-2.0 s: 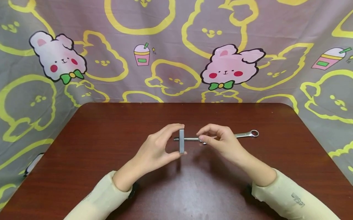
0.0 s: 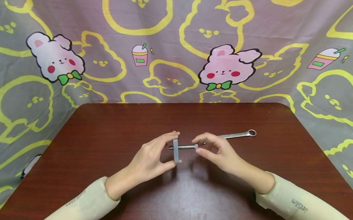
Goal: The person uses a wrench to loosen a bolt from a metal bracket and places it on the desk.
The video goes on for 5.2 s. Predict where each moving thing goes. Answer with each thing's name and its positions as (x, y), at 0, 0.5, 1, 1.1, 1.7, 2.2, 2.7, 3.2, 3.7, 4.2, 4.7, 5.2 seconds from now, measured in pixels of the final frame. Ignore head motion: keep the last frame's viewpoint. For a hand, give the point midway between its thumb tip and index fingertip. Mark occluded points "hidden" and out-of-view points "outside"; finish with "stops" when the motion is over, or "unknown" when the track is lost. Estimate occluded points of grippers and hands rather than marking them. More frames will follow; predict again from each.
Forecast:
gray metal bracket: (176, 150) (177, 152) (175, 150) (175, 150) (173, 148) (175, 149) (173, 145) (174, 145) (173, 143) (172, 144) (172, 146) (172, 147)
silver hex bolt: (185, 147) (186, 148) (184, 146) (185, 147) (183, 144) (185, 145) (183, 140) (184, 139) (183, 137) (182, 139) (182, 140) (183, 142)
left hand: (179, 149) (179, 150) (178, 149) (178, 149) (176, 147) (177, 148) (176, 144) (176, 143) (175, 142) (174, 142) stops
right hand: (195, 148) (195, 146) (194, 145) (195, 144) (192, 146) (193, 143) (193, 141) (193, 135) (192, 136) (191, 137) (191, 139) (192, 140)

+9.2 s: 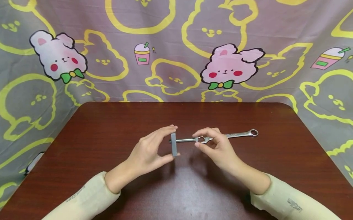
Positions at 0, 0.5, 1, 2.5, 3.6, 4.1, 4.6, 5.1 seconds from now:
gray metal bracket: (174, 144) (176, 147) (175, 147) (177, 140) (176, 138) (175, 137) (177, 141) (176, 140)
silver hex bolt: (185, 141) (187, 143) (186, 142) (188, 135) (188, 132) (187, 131) (188, 135) (188, 135)
left hand: (176, 143) (177, 145) (177, 145) (179, 137) (178, 135) (178, 135) stops
right hand: (195, 141) (194, 141) (195, 141) (199, 130) (199, 127) (198, 131) stops

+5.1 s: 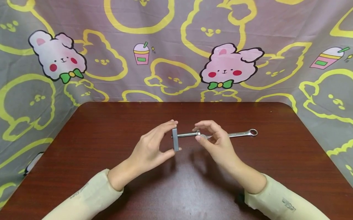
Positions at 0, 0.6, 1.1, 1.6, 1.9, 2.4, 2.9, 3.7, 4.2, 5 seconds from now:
silver hex bolt: (187, 134) (188, 136) (187, 137) (188, 138) (189, 137) (188, 141) stops
right hand: (195, 132) (197, 131) (196, 134) (198, 135) (198, 139) (198, 138) (198, 141) stops

